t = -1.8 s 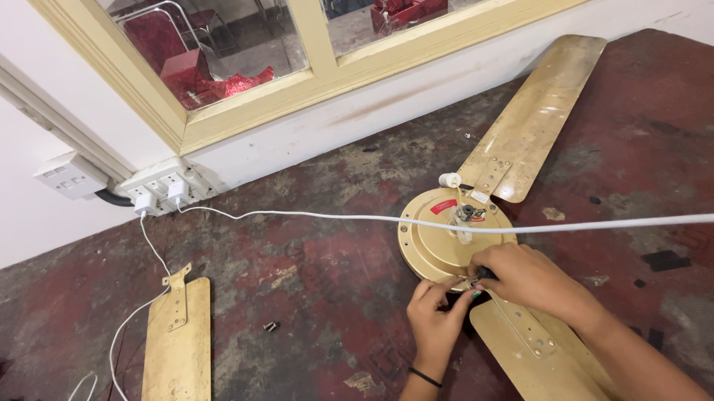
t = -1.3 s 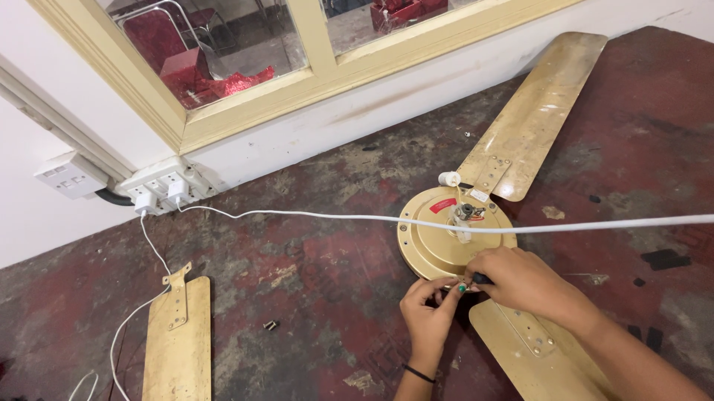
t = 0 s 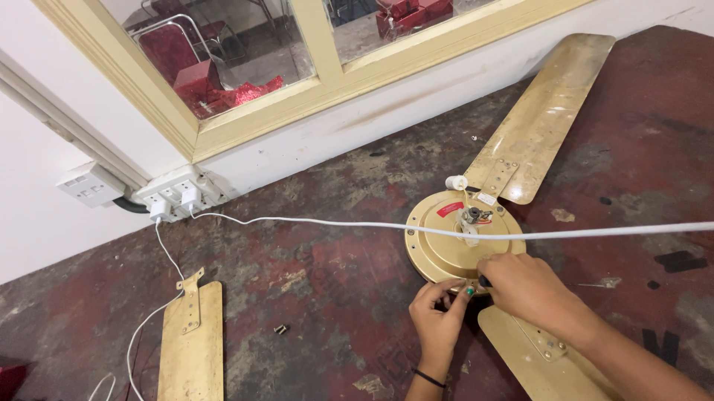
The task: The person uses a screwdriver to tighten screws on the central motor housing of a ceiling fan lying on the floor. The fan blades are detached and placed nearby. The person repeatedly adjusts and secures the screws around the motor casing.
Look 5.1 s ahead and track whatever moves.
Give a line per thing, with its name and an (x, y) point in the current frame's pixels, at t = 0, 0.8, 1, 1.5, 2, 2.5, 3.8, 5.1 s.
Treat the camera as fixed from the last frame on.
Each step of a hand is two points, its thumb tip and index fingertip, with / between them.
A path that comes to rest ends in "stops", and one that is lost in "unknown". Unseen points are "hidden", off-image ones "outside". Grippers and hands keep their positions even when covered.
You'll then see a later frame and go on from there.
black-handled screwdriver: (485, 282) (486, 285) (485, 284) (502, 292) (507, 301) (517, 298) (521, 304) (551, 287)
left hand: (467, 289)/(460, 280) (470, 289)/(462, 280) (471, 288)/(462, 279) (472, 289)/(465, 279) (473, 290)/(465, 279) (471, 291)/(465, 280) (483, 296)/(477, 282) (484, 295)/(478, 284)
right hand: (497, 282)/(492, 277) (498, 288)/(481, 281) (500, 287)/(492, 283) (490, 300)/(492, 285) (504, 305)/(485, 284) (501, 294)/(491, 280) (499, 297)/(491, 287) (541, 288)/(541, 284)

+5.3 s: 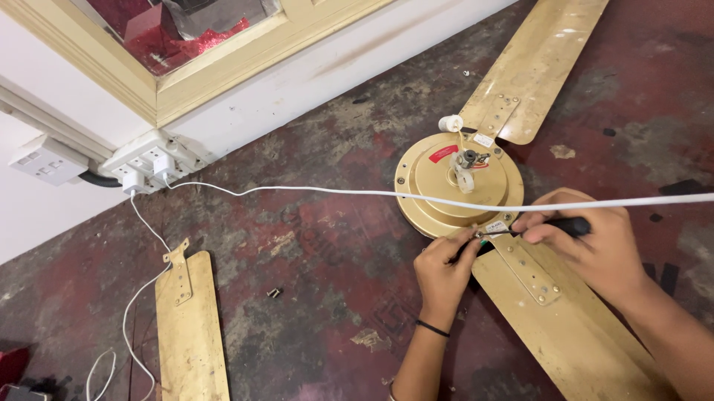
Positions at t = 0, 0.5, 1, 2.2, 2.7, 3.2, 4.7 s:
black-handled screwdriver: (542, 228) (506, 204) (505, 197) (510, 215) (509, 214) (504, 214) (504, 203)
right hand: (526, 229)/(530, 224) (498, 209)/(499, 178) (507, 210)/(509, 180) (516, 228)/(512, 202) (509, 226)/(503, 195) (517, 227)/(505, 197) (486, 212)/(521, 195)

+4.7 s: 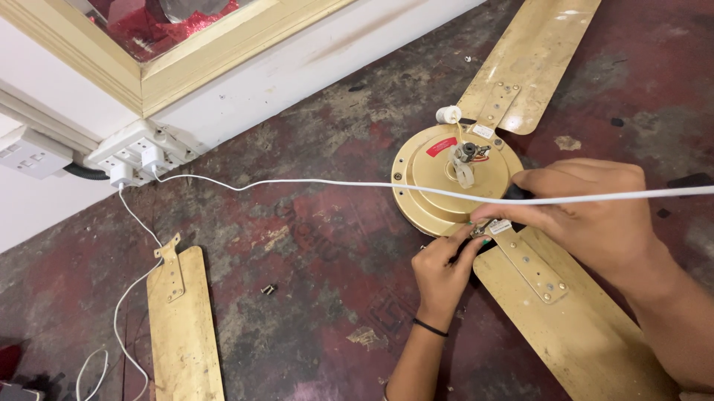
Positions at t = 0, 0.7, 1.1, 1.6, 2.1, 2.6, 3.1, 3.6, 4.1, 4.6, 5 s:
black-handled screwdriver: (509, 199) (551, 179) (541, 192) (534, 203) (578, 262) (632, 333) (629, 335) (629, 335) (614, 339) (616, 342) (627, 348)
left hand: (482, 238)/(470, 223) (484, 238)/(479, 223) (466, 243)/(465, 233) (451, 232)/(433, 242) (449, 229)/(438, 226) (456, 230)/(441, 232) (456, 231)/(441, 234) (432, 219)/(429, 216) (434, 222)/(433, 222) (448, 223)/(432, 221) (467, 230)/(429, 224)
right hand: (489, 209)/(526, 191) (537, 177)/(565, 152) (585, 166)/(569, 147) (509, 215)/(509, 203) (529, 271)/(527, 260) (531, 329)/(511, 280) (547, 331)/(509, 280) (552, 335)/(512, 282) (544, 336)/(506, 286) (543, 333)/(507, 284) (536, 340)/(512, 288)

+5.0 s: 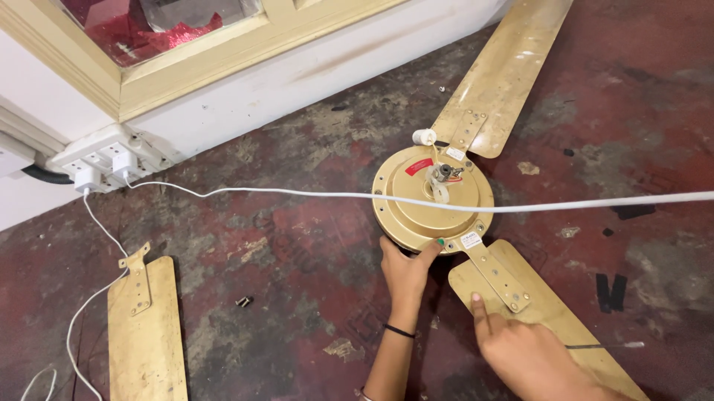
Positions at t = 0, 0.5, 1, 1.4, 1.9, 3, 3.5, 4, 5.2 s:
black-handled screwdriver: (573, 346) (521, 270) (494, 245) (513, 245) (538, 244) hidden hidden hidden (511, 232)
small metal screw: hidden hidden (461, 241) (451, 243) hidden (444, 239) (444, 239) (445, 236) hidden
left hand: (438, 241)/(403, 235) (438, 238)/(404, 234) (437, 239)/(403, 235) (438, 239)/(402, 233) (434, 239)/(401, 235) (433, 237)/(405, 236) (433, 236)/(406, 239) (433, 233)/(407, 239) (411, 222)/(408, 233)
right hand: (498, 343)/(477, 296) (509, 275)/(502, 261) (476, 247)/(470, 237) (463, 245)/(455, 238) (466, 252)/(450, 239) (465, 248)/(450, 236) (466, 248)/(447, 235) (468, 254)/(445, 235) (486, 235)/(486, 223)

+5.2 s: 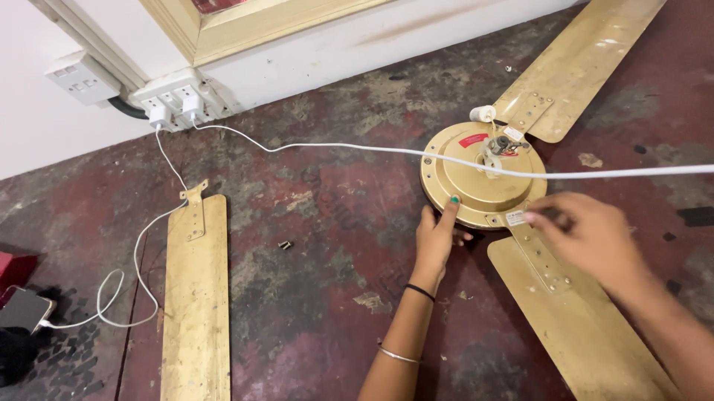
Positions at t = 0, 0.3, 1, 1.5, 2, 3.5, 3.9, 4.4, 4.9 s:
black-handled screwdriver: (562, 222) (646, 259) (621, 360) (612, 358) (608, 372) hidden hidden hidden hidden
left hand: (455, 199)/(450, 211) (456, 199)/(450, 214) (455, 203)/(449, 216) (458, 204)/(450, 218) (493, 237)/(472, 249) (505, 251)/(495, 262) stops
right hand: (533, 222)/(535, 210) (601, 259)/(593, 248) (543, 339)/(534, 320) (540, 346)/(525, 323) (537, 350)/(527, 330) (502, 225)/(496, 218) (514, 227)/(500, 217) (502, 226)/(499, 217) (511, 227)/(495, 216)

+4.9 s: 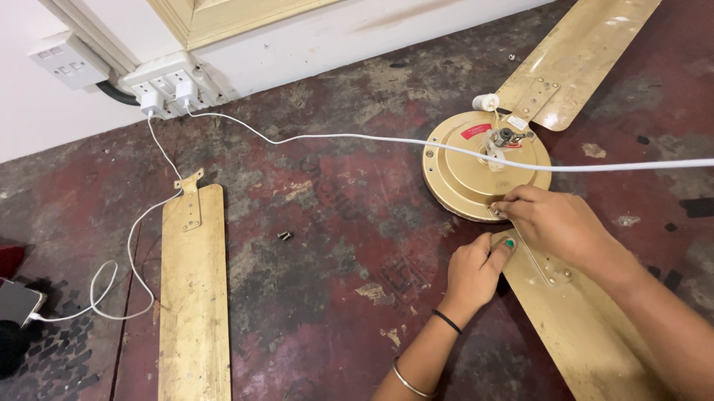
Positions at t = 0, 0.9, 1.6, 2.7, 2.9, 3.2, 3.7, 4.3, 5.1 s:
right hand: (515, 218)/(499, 207) (510, 218)/(502, 206) (501, 219)/(497, 209) (514, 219)/(499, 213) (511, 218)/(498, 210) (503, 222)/(505, 210) (513, 217)/(499, 208) (494, 222)/(516, 212) (515, 220)/(495, 205)

